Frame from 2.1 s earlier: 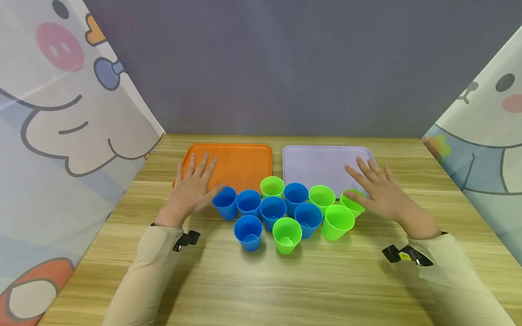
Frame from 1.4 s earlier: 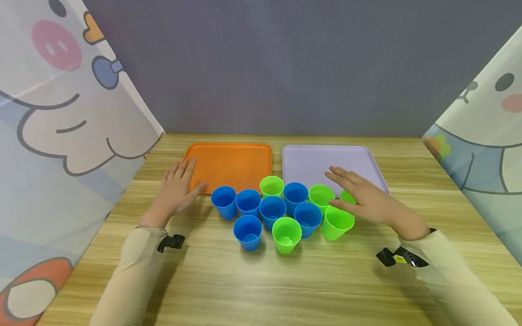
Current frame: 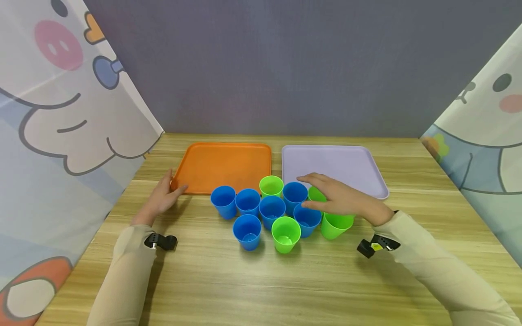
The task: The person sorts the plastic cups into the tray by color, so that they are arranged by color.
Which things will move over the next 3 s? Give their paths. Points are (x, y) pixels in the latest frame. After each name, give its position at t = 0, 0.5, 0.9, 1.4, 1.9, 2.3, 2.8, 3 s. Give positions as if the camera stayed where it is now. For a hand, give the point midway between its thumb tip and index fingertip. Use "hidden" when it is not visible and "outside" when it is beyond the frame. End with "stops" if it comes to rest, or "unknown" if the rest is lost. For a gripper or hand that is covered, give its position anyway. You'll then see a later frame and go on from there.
right hand: (300, 194) (296, 192) (293, 192) (291, 194) (291, 195) (291, 195) (296, 186) (296, 183)

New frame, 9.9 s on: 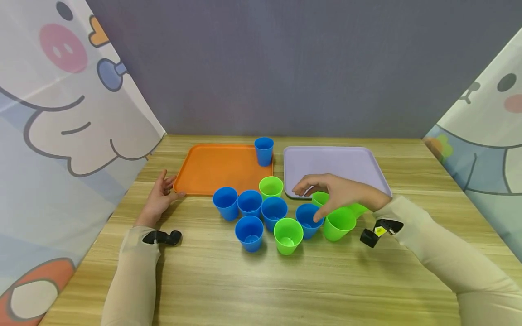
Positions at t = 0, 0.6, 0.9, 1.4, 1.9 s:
blue plastic cup: (309, 221) (309, 221) (308, 219) (308, 215) (307, 203)
right hand: (304, 209) (306, 219) (305, 218) (304, 215) (306, 203)

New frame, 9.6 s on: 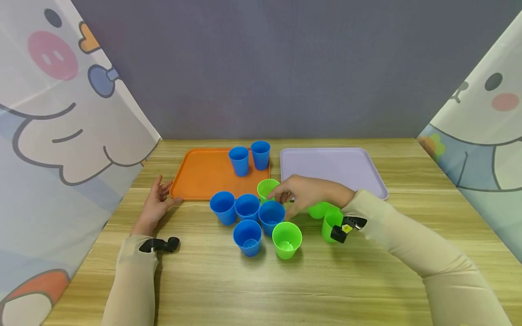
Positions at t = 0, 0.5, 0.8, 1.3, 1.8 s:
blue plastic cup: (272, 216) (271, 217) (272, 218) (276, 215) (278, 206)
right hand: (275, 212) (273, 217) (273, 219) (279, 215) (280, 203)

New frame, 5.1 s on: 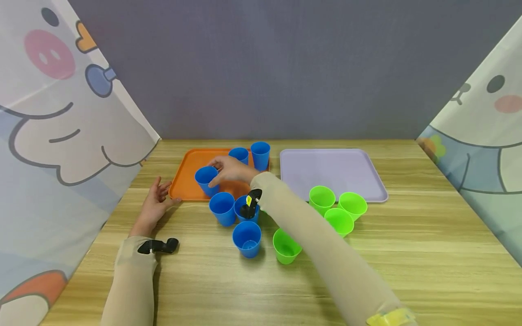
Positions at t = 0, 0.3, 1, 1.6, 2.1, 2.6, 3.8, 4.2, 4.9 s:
blue plastic cup: (245, 210) (245, 210) (245, 210) (245, 210) (245, 210) (245, 210) (245, 209) (243, 203) (242, 190)
right hand: (203, 176) (201, 176) (202, 170) (212, 170) (226, 183) (239, 203) (242, 211) (239, 202) (237, 187)

